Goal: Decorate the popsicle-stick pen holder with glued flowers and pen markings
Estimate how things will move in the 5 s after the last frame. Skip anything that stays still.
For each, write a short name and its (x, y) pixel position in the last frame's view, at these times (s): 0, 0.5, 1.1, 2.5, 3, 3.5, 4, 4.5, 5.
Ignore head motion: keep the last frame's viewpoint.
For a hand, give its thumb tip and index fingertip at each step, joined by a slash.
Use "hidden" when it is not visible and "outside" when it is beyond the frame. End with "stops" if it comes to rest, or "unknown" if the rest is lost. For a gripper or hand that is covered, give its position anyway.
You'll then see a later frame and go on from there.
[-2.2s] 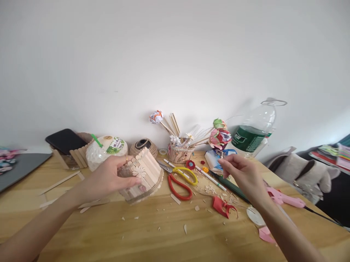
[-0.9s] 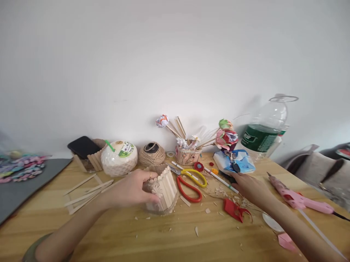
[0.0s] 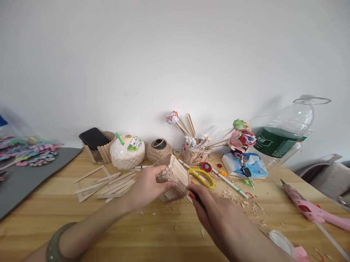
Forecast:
popsicle-stick pen holder with flower decorations: (176, 180) (173, 171) (169, 169) (162, 166) (160, 164) (164, 166) (162, 164) (166, 164) (171, 165)
dark green craft knife: (198, 199) (189, 196) (188, 196) (187, 191) (177, 182) (177, 180) (176, 178) (186, 184) (199, 180)
left hand: (179, 183)/(177, 176) (183, 186)/(185, 185) (178, 185)/(181, 184) (171, 178)/(170, 183) (170, 176)/(170, 181) (171, 176)/(171, 182) (170, 175)/(172, 175) (173, 173)/(175, 171) (175, 176)/(181, 163)
right hand: (195, 199)/(185, 188) (200, 206)/(182, 188) (203, 209)/(182, 188) (201, 201)/(185, 179) (197, 199)/(181, 179) (198, 196)/(183, 173) (194, 193)/(180, 171) (186, 185)/(177, 173) (200, 182)/(185, 176)

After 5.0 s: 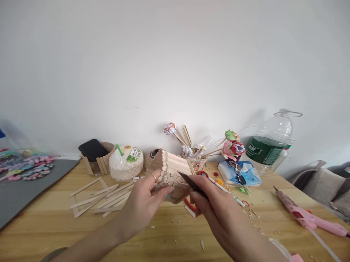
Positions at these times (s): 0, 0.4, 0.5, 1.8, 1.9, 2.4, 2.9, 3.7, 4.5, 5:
popsicle-stick pen holder with flower decorations: (170, 175) (171, 213) (168, 220) (163, 228) (164, 229) (178, 229) (180, 222) (173, 227) (180, 220) (179, 224)
dark green craft knife: (196, 188) (240, 202) (241, 201) (242, 193) (243, 194) (246, 207) (218, 185) (183, 206) (214, 198) (231, 200)
left hand: (174, 185)/(179, 173) (172, 206)/(180, 199) (172, 211)/(178, 205) (171, 224)/(178, 214) (173, 225)/(179, 213) (181, 224)/(182, 210) (179, 225)/(178, 212) (178, 223)/(182, 211) (178, 224)/(180, 215) (177, 222)/(182, 214)
right hand: (197, 190)/(183, 185) (196, 202)/(192, 194) (199, 206)/(190, 196) (198, 203)/(194, 203) (198, 203)/(194, 202) (202, 201)/(196, 197) (205, 183)/(209, 194) (189, 210)/(188, 216) (201, 196)/(207, 205) (221, 181)/(222, 182)

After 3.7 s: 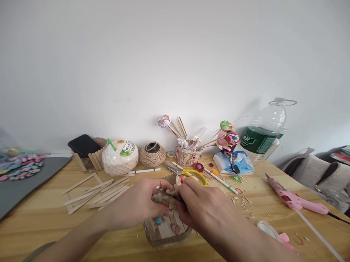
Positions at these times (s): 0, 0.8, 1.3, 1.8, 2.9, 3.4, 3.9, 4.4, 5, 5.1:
popsicle-stick pen holder with flower decorations: (167, 217) (174, 210) (172, 214) (169, 209) (160, 198) (163, 189) stops
dark green craft knife: (177, 196) (208, 187) (226, 188) (238, 189) stops
left hand: (172, 212)/(176, 201) (171, 214)/(174, 205) (170, 212)/(175, 204) (169, 214)/(177, 195) (163, 197)/(167, 186) (165, 190)/(168, 182) (168, 192)/(170, 184) (168, 188)/(168, 184) (169, 191)/(170, 186) (169, 191)/(170, 188)
right hand: (183, 199)/(181, 205) (195, 186)/(201, 194) (216, 170)/(216, 172) (203, 169)/(204, 169) (167, 185)/(171, 183) (174, 183)/(174, 188) (178, 185)/(177, 190) (179, 176)/(176, 181) (172, 188)/(171, 192) (172, 189)/(171, 193)

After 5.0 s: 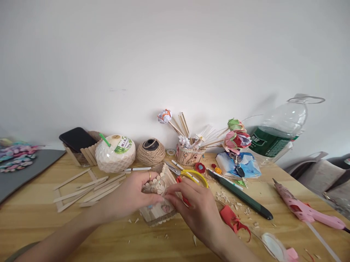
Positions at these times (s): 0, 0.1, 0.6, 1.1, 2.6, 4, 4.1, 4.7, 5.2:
popsicle-stick pen holder with flower decorations: (160, 195) (160, 195) (164, 198) (163, 205) (165, 223) (164, 193) stops
left hand: (165, 197)/(167, 191) (165, 198)/(166, 193) (166, 201)/(166, 195) (172, 212)/(168, 210) (167, 220)/(172, 212) (159, 201)/(173, 186) (160, 201)/(173, 186) (162, 205)/(176, 193) (161, 205)/(177, 196)
right hand: (168, 194)/(167, 198) (168, 195)/(167, 200) (182, 183)/(190, 195) (171, 199)/(182, 197) (171, 196)/(178, 196) (191, 171)/(188, 171) (184, 178)/(181, 166) (173, 195)/(172, 172) (171, 193)/(173, 173)

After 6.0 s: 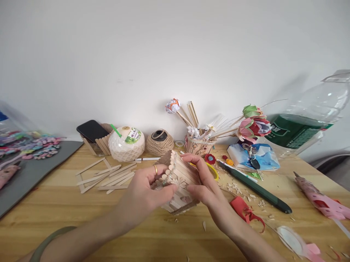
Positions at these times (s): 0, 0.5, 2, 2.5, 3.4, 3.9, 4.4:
popsicle-stick pen holder with flower decorations: (177, 182) (175, 182) (175, 181) (171, 191) outside hidden hidden
left hand: (179, 186)/(177, 187) (176, 188)/(175, 186) (176, 189)/(179, 172) (176, 200)/(175, 185) outside/(169, 253) unknown
right hand: (191, 188)/(185, 163) (183, 187)/(182, 164) (186, 178)/(183, 176) (189, 180)/(183, 186) (245, 243)/outside outside unknown

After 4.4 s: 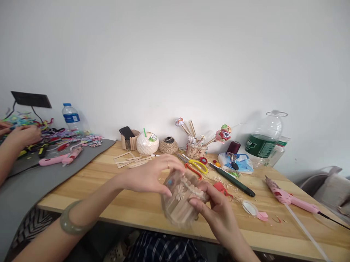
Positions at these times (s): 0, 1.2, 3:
popsicle-stick pen holder with flower decorations: (183, 199) (191, 206) (204, 183)
pink hot glue gun: (283, 195) (283, 195) (278, 207)
left hand: (175, 199)/(186, 176) (171, 222)/(183, 178) (214, 194)/(213, 178)
right hand: (190, 197)/(194, 202) (188, 218)/(191, 220) (266, 210)/(261, 205)

